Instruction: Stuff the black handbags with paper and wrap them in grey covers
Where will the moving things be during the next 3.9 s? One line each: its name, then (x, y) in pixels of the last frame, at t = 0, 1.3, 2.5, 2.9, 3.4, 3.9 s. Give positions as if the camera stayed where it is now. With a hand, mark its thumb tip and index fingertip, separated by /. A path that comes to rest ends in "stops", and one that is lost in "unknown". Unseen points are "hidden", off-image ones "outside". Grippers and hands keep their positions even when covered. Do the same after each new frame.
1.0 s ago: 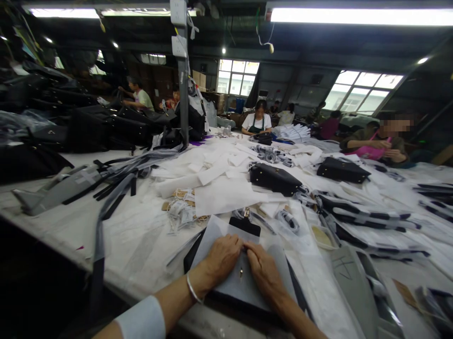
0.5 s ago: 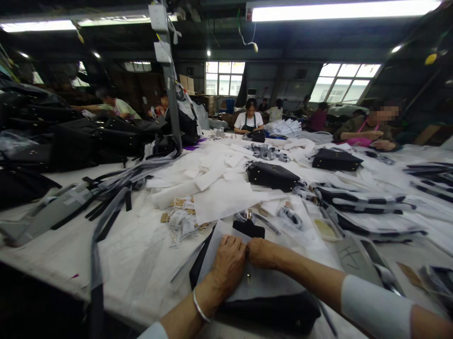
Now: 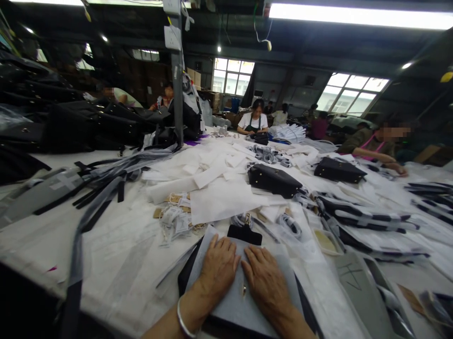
black handbag with gold clasp: (244, 285) (245, 288) (244, 294) (246, 291) (244, 295) (242, 296)
grey translucent cover sheet: (243, 282) (244, 288) (244, 297) stops
left hand: (236, 253)/(236, 250) (238, 248)/(234, 251) (228, 253)/(238, 264) (231, 256)/(240, 269) (242, 325)/(246, 310) (241, 323)/(240, 298)
right hand: (244, 261)/(243, 249) (248, 248)/(255, 247) (266, 267)/(255, 267) (251, 280)/(243, 276) (254, 283)/(242, 286) (245, 297)/(240, 290)

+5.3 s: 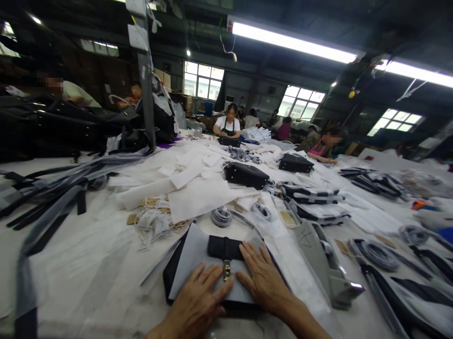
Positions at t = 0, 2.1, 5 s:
left hand: (226, 309)/(234, 280) (227, 287)/(232, 284) (225, 293)/(231, 284)
right hand: (238, 272)/(239, 248) (192, 210)/(189, 198) (249, 219)/(237, 201)

